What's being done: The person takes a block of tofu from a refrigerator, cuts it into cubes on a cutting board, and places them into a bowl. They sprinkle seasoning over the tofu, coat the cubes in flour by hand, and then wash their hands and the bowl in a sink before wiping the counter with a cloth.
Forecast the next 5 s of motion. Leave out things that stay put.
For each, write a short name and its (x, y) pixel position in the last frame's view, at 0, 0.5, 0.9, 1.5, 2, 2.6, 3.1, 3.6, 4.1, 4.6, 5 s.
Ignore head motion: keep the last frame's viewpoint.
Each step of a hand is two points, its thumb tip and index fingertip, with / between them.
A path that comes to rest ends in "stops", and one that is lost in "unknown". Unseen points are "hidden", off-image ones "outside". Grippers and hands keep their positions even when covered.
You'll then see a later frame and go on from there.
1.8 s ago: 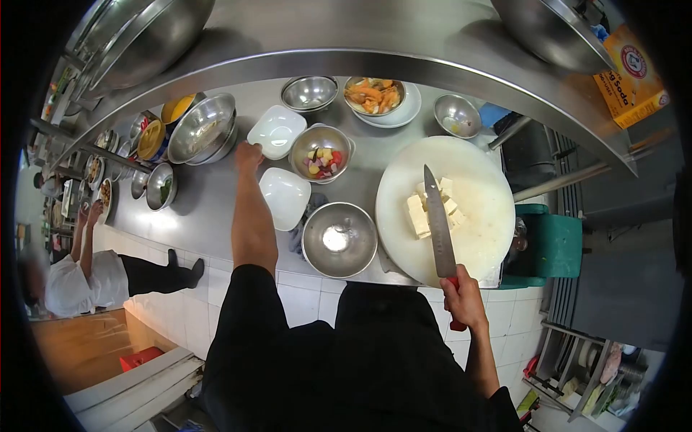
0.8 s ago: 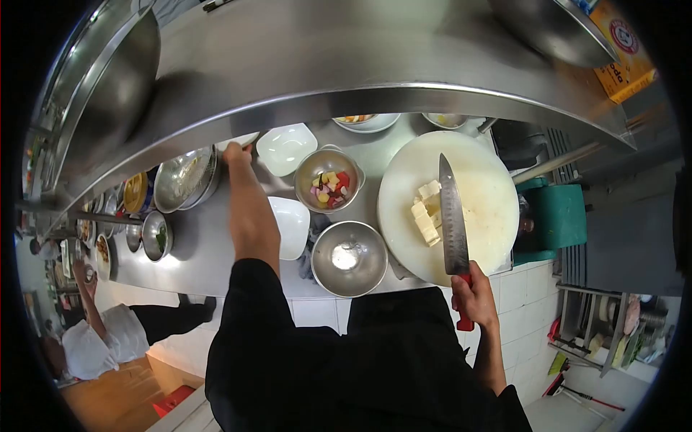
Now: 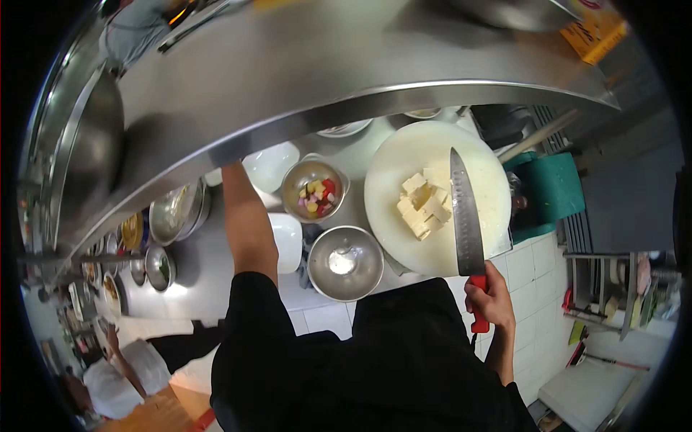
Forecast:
red-handled chef's knife: (468, 238) (493, 217) (505, 231) (510, 217) (489, 216) (474, 223) (411, 244) (497, 209) (472, 183) (488, 224) (474, 224)
small nested steel bowls: hidden (209, 258) (222, 270) stops
tofu cubes: (424, 204) (424, 204) (424, 204) (424, 204) (424, 199) (426, 196) (351, 256) (354, 269) stops
left hand: (236, 117)/(232, 115) (203, 282)/(209, 287) (223, 292)/(230, 296) (467, 216)/(449, 190) (451, 226)/(444, 206) (446, 223)/(442, 203) (366, 258)/(350, 250) (348, 262)/(335, 248) (444, 240)/(414, 211) (441, 240)/(442, 202) (444, 241)/(446, 220)
right hand: (469, 288)/(471, 275) (507, 259)/(505, 238) (520, 252)/(514, 243) (533, 225)/(538, 225) (514, 221)/(519, 214) (496, 227)/(502, 222) (443, 239)/(450, 225) (533, 208)/(540, 197) (502, 194)/(509, 188) (518, 232)/(523, 230) (497, 227)/(505, 225)

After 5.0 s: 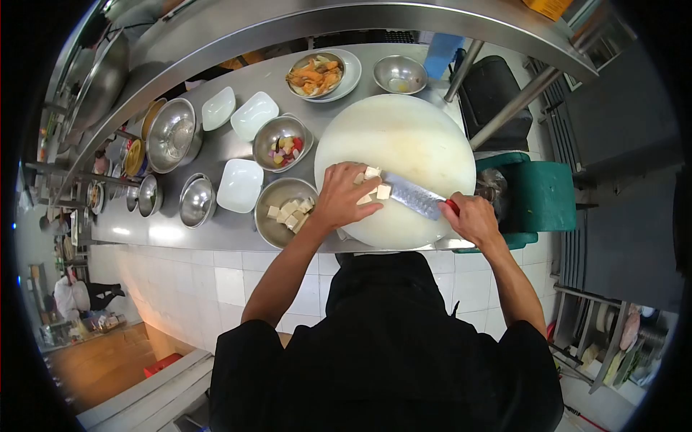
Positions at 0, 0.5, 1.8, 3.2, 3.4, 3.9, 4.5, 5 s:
red-handled chef's knife: (417, 198) (375, 200) (368, 225) (384, 168) (384, 168) (384, 168) (384, 168) hidden
steel mixing bowl: (285, 212) (285, 212) (290, 220) (220, 349) (208, 350) (198, 354) (173, 350) (144, 311)
tofu cubes: (291, 213) (291, 213) (294, 222) (223, 348) (210, 348) (199, 352) (173, 348) (145, 312)
metal seasoning shaker: hidden hidden hidden hidden hidden hidden (46, 212) (116, 301)
left hand: (377, 205)/(379, 182) (342, 206)/(334, 186) (262, 228)/(267, 216) (228, 363)/(222, 356) (215, 363)/(211, 357) (202, 365)/(200, 361) (175, 360)/(172, 355) (150, 322)/(146, 320)
right hand: (443, 206)/(456, 207) (394, 198)/(410, 197) (405, 277)/(409, 254) (125, 295)/(116, 294) (68, 261)/(60, 256) (42, 197)/(42, 189) (44, 216)/(38, 201) (115, 306)/(112, 294)

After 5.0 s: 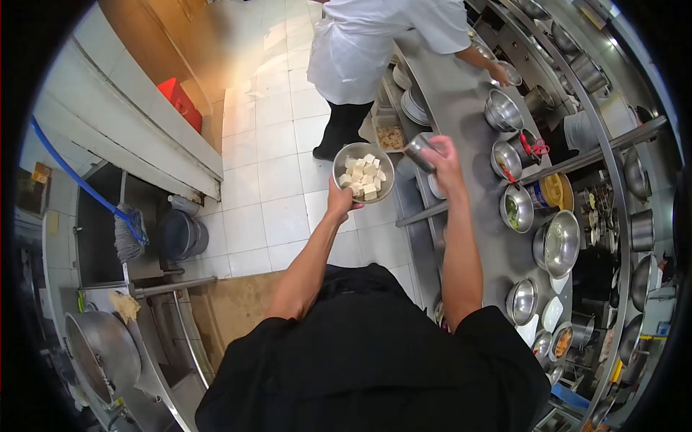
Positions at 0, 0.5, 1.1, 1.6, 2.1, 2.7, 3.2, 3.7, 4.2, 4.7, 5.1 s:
steel mixing bowl: (363, 173) (382, 186) (391, 196) (391, 191) (385, 199) (381, 196) (381, 188) (389, 185) (387, 184) (376, 207) (365, 195)
tofu cubes: (363, 176) (380, 189) (388, 198) (389, 194) (386, 197) (382, 195) (381, 187) (387, 189) (385, 183) (375, 208) (364, 196)
metal seasoning shaker: (422, 152) (387, 164) (395, 167) (415, 192) (442, 192) (431, 205) (423, 180) (391, 164) (419, 172) (425, 190) (407, 196)
left hand: (352, 193)/(343, 171) (370, 203)/(356, 179) (376, 210)/(365, 184) (377, 205)/(375, 190) (372, 209)/(369, 196) (368, 211)/(367, 201) (367, 203)/(365, 191) (378, 199)/(375, 186) (372, 200)/(370, 188) (363, 218)/(365, 213) (352, 208)/(353, 201)
right hand: (419, 153)/(428, 138) (387, 156)/(391, 157) (396, 161)/(400, 163) (419, 181)/(422, 180) (450, 184)/(447, 184) (439, 198)/(439, 196) (426, 173)/(427, 173) (391, 162)/(400, 159) (421, 166)/(430, 163) (432, 184)/(435, 184) (412, 189)/(417, 186)

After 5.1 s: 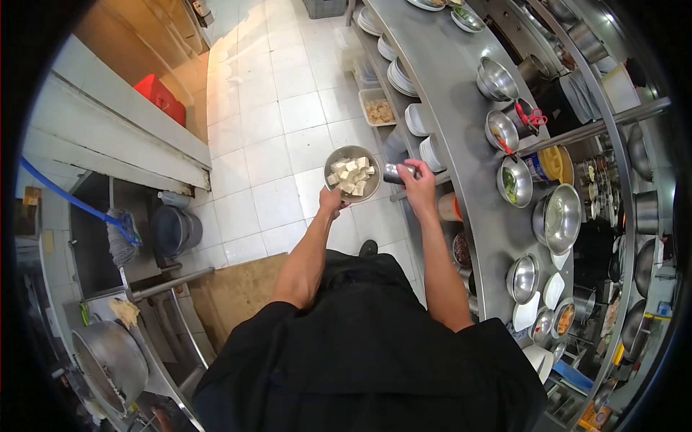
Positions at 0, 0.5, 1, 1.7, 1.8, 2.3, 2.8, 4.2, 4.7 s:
steel mixing bowl: (353, 174) (359, 165) (357, 169) (343, 148) (343, 145) (353, 95) (299, 72) outside outside
tofu cubes: (351, 175) (355, 167) (353, 173) (340, 148) (340, 146) (353, 98) (299, 74) outside outside
metal seasoning shaker: (395, 174) (361, 146) (348, 147) (385, 142) (379, 139) (389, 59) (608, 70) hidden hidden
left hand: (340, 189)/(340, 181) (345, 180)/(346, 172) (343, 181)/(345, 176) (327, 161)/(331, 159) (328, 156)/(331, 154) (340, 105)/(342, 106) (285, 79)/(289, 78) outside outside
right hand: (400, 166)/(406, 162) (361, 139)/(372, 136) (343, 149)/(358, 142) (394, 136)/(399, 136) (387, 131)/(394, 131) (399, 58)/(404, 54) (605, 59)/(627, 83) outside outside

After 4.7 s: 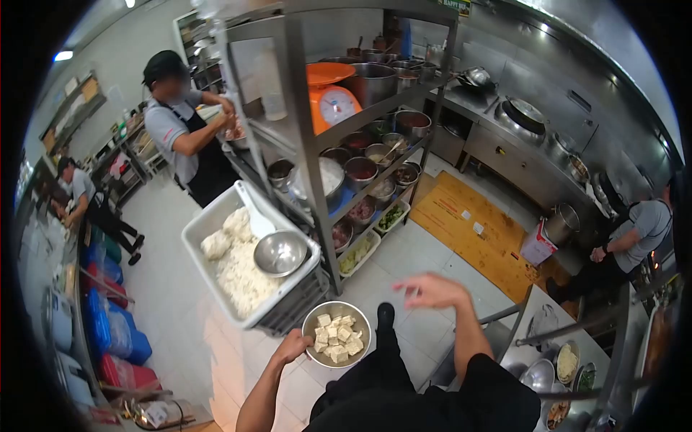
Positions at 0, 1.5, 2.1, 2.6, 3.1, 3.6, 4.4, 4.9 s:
steel mixing bowl: (336, 334) (377, 211) (380, 214) (379, 216) (416, 188) (449, 196) (471, 212) (465, 236)
tofu cubes: (337, 337) (379, 212) (380, 217) (380, 217) (417, 191) (447, 199) (469, 215) (465, 236)
left hand: (312, 343)/(316, 346) (367, 222)/(369, 224) (370, 226)/(371, 229) (370, 228)/(373, 230) (404, 197)/(407, 199) (435, 200)/(439, 200) (461, 220)/(464, 216) (450, 241)/(454, 242)
right hand: (410, 303)/(395, 283) (374, 76)/(375, 74) (372, 74)/(370, 73) (373, 66)/(369, 67) (429, 99)/(425, 99) (457, 153)/(455, 151) (496, 185)/(496, 187) (491, 202)/(490, 202)

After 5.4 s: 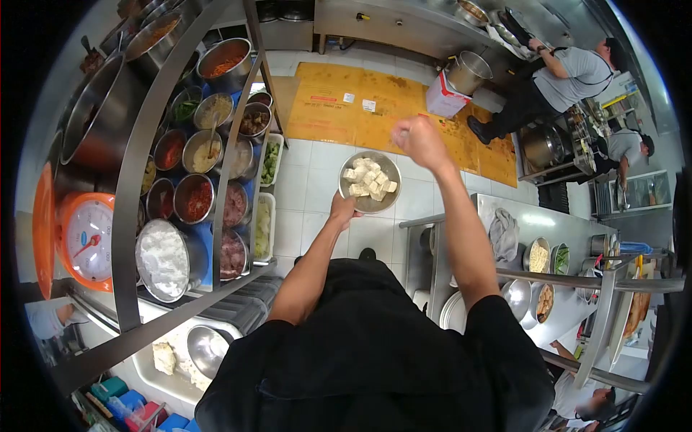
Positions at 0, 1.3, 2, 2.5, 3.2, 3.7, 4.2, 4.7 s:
steel mixing bowl: (369, 181) (368, 178) (371, 175) (367, 176) (374, 176) (373, 176) (377, 170) (367, 174)
tofu cubes: (369, 178) (367, 177) (368, 169) (366, 176) (370, 172) (373, 167) (375, 165) (366, 173)
left hand: (355, 199)/(355, 188) (355, 190)/(355, 186) (352, 189)/(354, 182) (351, 186)/(351, 182) (356, 188)/(356, 182) (355, 189)/(355, 181) (358, 185)/(357, 178) (352, 185)/(351, 180)
right hand: (401, 134)/(401, 133) (407, 116)/(409, 114) (413, 103)/(413, 100) (419, 107)/(418, 102) (421, 102)/(420, 101) (422, 110)/(421, 106) (423, 101)/(424, 96) (423, 102)/(421, 97)

